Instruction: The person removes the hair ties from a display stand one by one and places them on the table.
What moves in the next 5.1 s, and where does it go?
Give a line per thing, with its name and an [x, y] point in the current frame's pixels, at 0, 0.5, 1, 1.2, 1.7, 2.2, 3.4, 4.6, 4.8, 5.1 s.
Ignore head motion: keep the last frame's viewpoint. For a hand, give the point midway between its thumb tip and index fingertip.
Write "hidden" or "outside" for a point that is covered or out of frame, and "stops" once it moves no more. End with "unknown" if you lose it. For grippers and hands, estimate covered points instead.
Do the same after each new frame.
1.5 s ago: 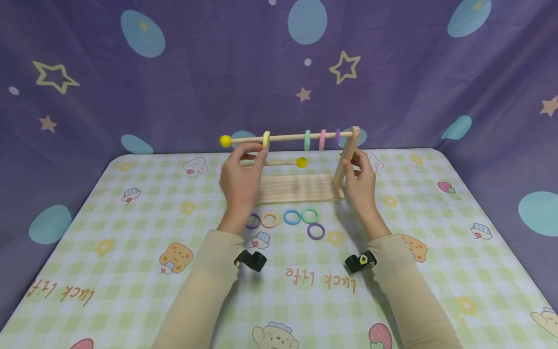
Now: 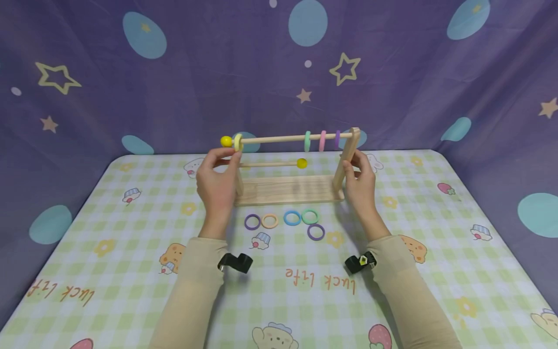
yellow hair tie: [238, 142] [229, 141] [221, 142] [220, 142] [218, 147] [217, 152] [253, 167] [286, 194] [291, 198] [297, 206]
left hand: [227, 150] [220, 150] [215, 150] [214, 151] [212, 155] [210, 158] [239, 174] [273, 202] [277, 205] [282, 212]

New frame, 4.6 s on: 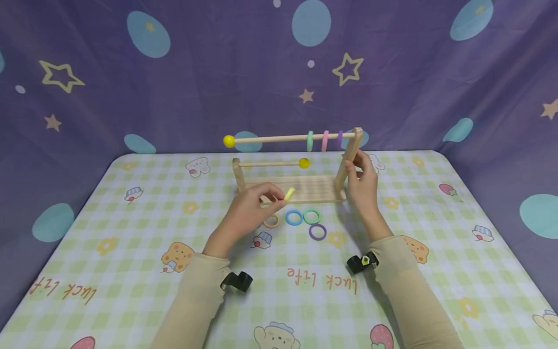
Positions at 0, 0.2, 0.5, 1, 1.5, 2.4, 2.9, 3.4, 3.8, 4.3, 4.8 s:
yellow hair tie: [289, 194] [293, 197] [300, 206] [304, 214] [304, 221] [299, 229] [300, 230] stops
left hand: [276, 201] [279, 205] [284, 212] [290, 219] [290, 224] [287, 231] [288, 233] [289, 234] [290, 226] [289, 212] [287, 197]

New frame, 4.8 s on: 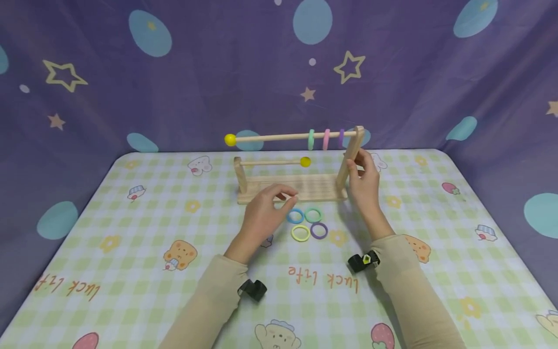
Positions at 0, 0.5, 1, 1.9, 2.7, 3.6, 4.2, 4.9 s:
mint green hair tie: [311, 140] [311, 140] [311, 140] [311, 140] [307, 139] [286, 140] [269, 140] [248, 142]
left hand: [288, 196] [292, 183] [295, 162] [301, 146] [299, 147] [276, 148] [258, 147] [240, 149]

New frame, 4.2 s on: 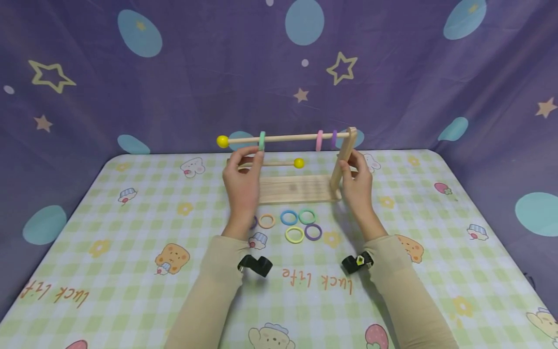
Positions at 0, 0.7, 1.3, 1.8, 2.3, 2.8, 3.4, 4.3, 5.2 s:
mint green hair tie: [262, 142] [241, 143] [226, 142] [217, 142] [215, 143] [220, 146] [252, 174] [267, 206] [275, 232]
left hand: [251, 149] [232, 151] [218, 151] [210, 150] [208, 151] [212, 155] [239, 179] [256, 210] [263, 234]

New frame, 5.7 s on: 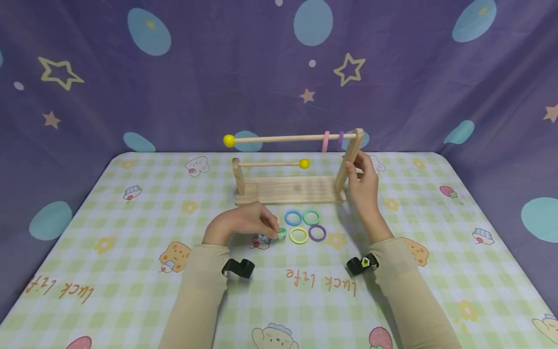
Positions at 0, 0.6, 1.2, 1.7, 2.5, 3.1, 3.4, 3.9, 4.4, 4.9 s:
left hand: [268, 236] [270, 230] [279, 209] [283, 195] [296, 178] [306, 157] [310, 152] stops

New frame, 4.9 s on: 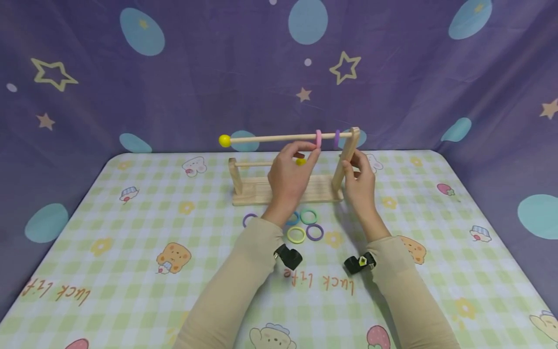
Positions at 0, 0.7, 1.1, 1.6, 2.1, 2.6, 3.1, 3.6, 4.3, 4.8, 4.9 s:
pink hair tie: [318, 139] [308, 140] [300, 141] [287, 140] [278, 142] [267, 142] [255, 142] [241, 143] [228, 141] [223, 140] [222, 140]
left hand: [309, 148] [298, 148] [290, 149] [278, 150] [269, 150] [257, 150] [244, 151] [231, 152] [219, 151] stops

